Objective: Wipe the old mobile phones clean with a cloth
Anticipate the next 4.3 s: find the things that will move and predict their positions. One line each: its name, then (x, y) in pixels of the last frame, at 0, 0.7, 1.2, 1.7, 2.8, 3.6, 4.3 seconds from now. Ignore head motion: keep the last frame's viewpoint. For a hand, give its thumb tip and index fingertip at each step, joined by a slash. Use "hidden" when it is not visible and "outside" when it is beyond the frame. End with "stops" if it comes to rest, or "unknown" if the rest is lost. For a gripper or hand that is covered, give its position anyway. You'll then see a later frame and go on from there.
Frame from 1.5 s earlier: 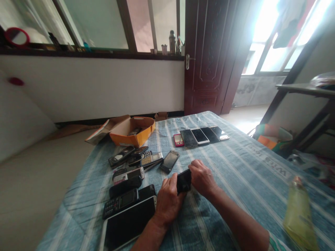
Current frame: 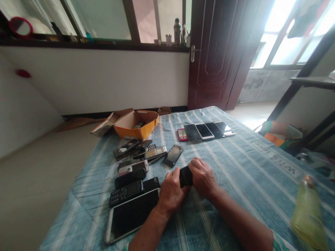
white wiping cloth: hidden hidden hidden hidden (202, 168) (188, 171) (196, 169)
right hand: (190, 169)/(188, 173) (188, 172)/(184, 174) (196, 168)/(189, 168) (198, 167)/(191, 166) (206, 179)/(197, 173) (192, 180)/(183, 176) (199, 182)/(189, 175)

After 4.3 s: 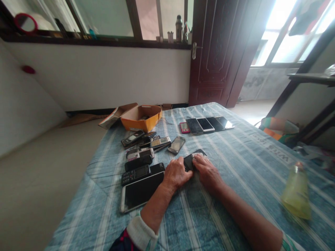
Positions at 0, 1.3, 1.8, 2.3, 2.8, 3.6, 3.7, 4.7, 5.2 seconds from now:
white wiping cloth: (196, 156) (189, 158) (193, 156) (196, 155) (199, 153) (203, 155) (203, 154) (204, 156) (202, 158)
left hand: (190, 171)/(185, 165) (189, 171)/(185, 165) (190, 171)/(184, 165) (190, 172)/(184, 165) (190, 171)/(185, 164) (192, 172)/(185, 165) (192, 172)/(185, 164) (193, 170)/(191, 159) (194, 169)/(190, 161)
right hand: (199, 167)/(190, 162) (190, 170)/(182, 168) (198, 158)/(192, 155) (193, 158)/(188, 161) (202, 153)/(194, 152) (206, 151)/(199, 149) (206, 151)/(199, 148) (206, 152)/(199, 149) (203, 152)/(196, 152)

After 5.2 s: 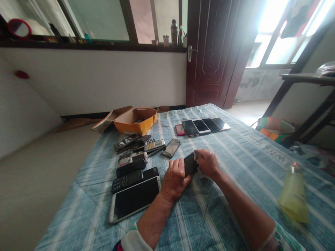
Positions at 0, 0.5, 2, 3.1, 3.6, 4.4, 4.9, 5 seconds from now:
white wiping cloth: (197, 161) (196, 156) (195, 162) (194, 156) (191, 155) (196, 158) (194, 163) (192, 165)
right hand: (199, 155)/(192, 155) (199, 154)/(193, 149) (195, 160)/(194, 161) (200, 158)/(191, 151) (193, 155)/(186, 156) (200, 159)/(193, 160) (199, 163)/(191, 160) (197, 166)/(190, 164)

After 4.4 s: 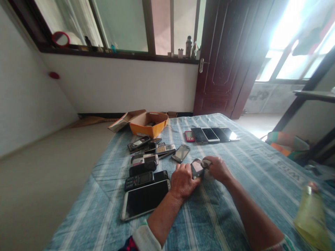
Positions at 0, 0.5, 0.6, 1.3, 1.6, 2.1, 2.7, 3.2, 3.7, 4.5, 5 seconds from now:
white wiping cloth: (206, 165) (204, 169) (201, 172) (199, 174) (200, 170) (208, 163) (199, 171) (199, 172) (191, 172) (194, 165) (194, 163)
left hand: (198, 177)/(191, 172) (199, 175)/(191, 171) (199, 175)/(191, 171) (197, 176)/(191, 172) (199, 178)/(192, 171) (198, 185)/(192, 170) (191, 186)/(191, 174) (192, 186)/(190, 171) (190, 183)/(189, 169) (191, 185)/(191, 168) (195, 187)/(191, 165)
right hand: (210, 166)/(203, 166) (209, 171)/(201, 166) (207, 173)/(200, 171) (203, 176)/(199, 177) (208, 172)/(200, 171) (212, 165)/(205, 157) (204, 175)/(199, 176) (204, 173)/(196, 171) (193, 182)/(192, 187) (193, 176)/(190, 177) (198, 170)/(190, 167)

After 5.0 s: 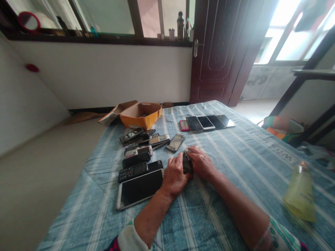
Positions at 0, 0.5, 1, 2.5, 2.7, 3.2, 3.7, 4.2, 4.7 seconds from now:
white wiping cloth: (188, 152) (192, 147) (185, 156) (188, 153) (186, 156) (185, 158) (189, 160) stops
left hand: (188, 174)/(184, 154) (189, 174)/(184, 152) (186, 173)/(184, 153) (188, 174)/(183, 155) (188, 173)/(183, 156) (183, 170)/(182, 155) (189, 172)/(184, 158) (190, 173)/(188, 163) (190, 173)/(189, 166)
right hand: (191, 158)/(183, 156) (194, 154)/(188, 150) (188, 168)/(177, 167) (192, 163)/(183, 157) (190, 169)/(179, 164) (185, 172)/(178, 173) (193, 169)/(186, 170) (191, 170)/(185, 171) (196, 162)/(191, 151)

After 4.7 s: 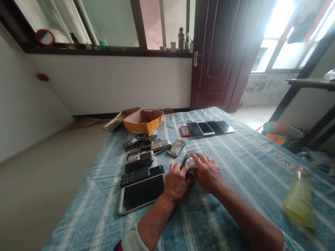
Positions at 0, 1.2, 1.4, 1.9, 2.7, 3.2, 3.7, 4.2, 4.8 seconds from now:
white wiping cloth: (191, 165) (194, 174) (195, 169) (193, 160) (188, 170) (193, 164) (195, 163) (193, 166) (195, 160)
left hand: (191, 179)/(190, 171) (190, 178)/(188, 171) (192, 180)/(188, 171) (192, 170)/(194, 162) (182, 161)/(184, 164) (191, 170)/(190, 170) (196, 172)/(194, 179) (192, 163)/(199, 172) (194, 167)/(194, 165)
right hand: (197, 167)/(192, 156) (193, 172)/(186, 166) (196, 166)/(192, 160) (197, 162)/(196, 155) (193, 175)/(187, 158) (198, 165)/(195, 155) (199, 161)/(197, 156) (196, 165)/(193, 162) (205, 154)/(198, 155)

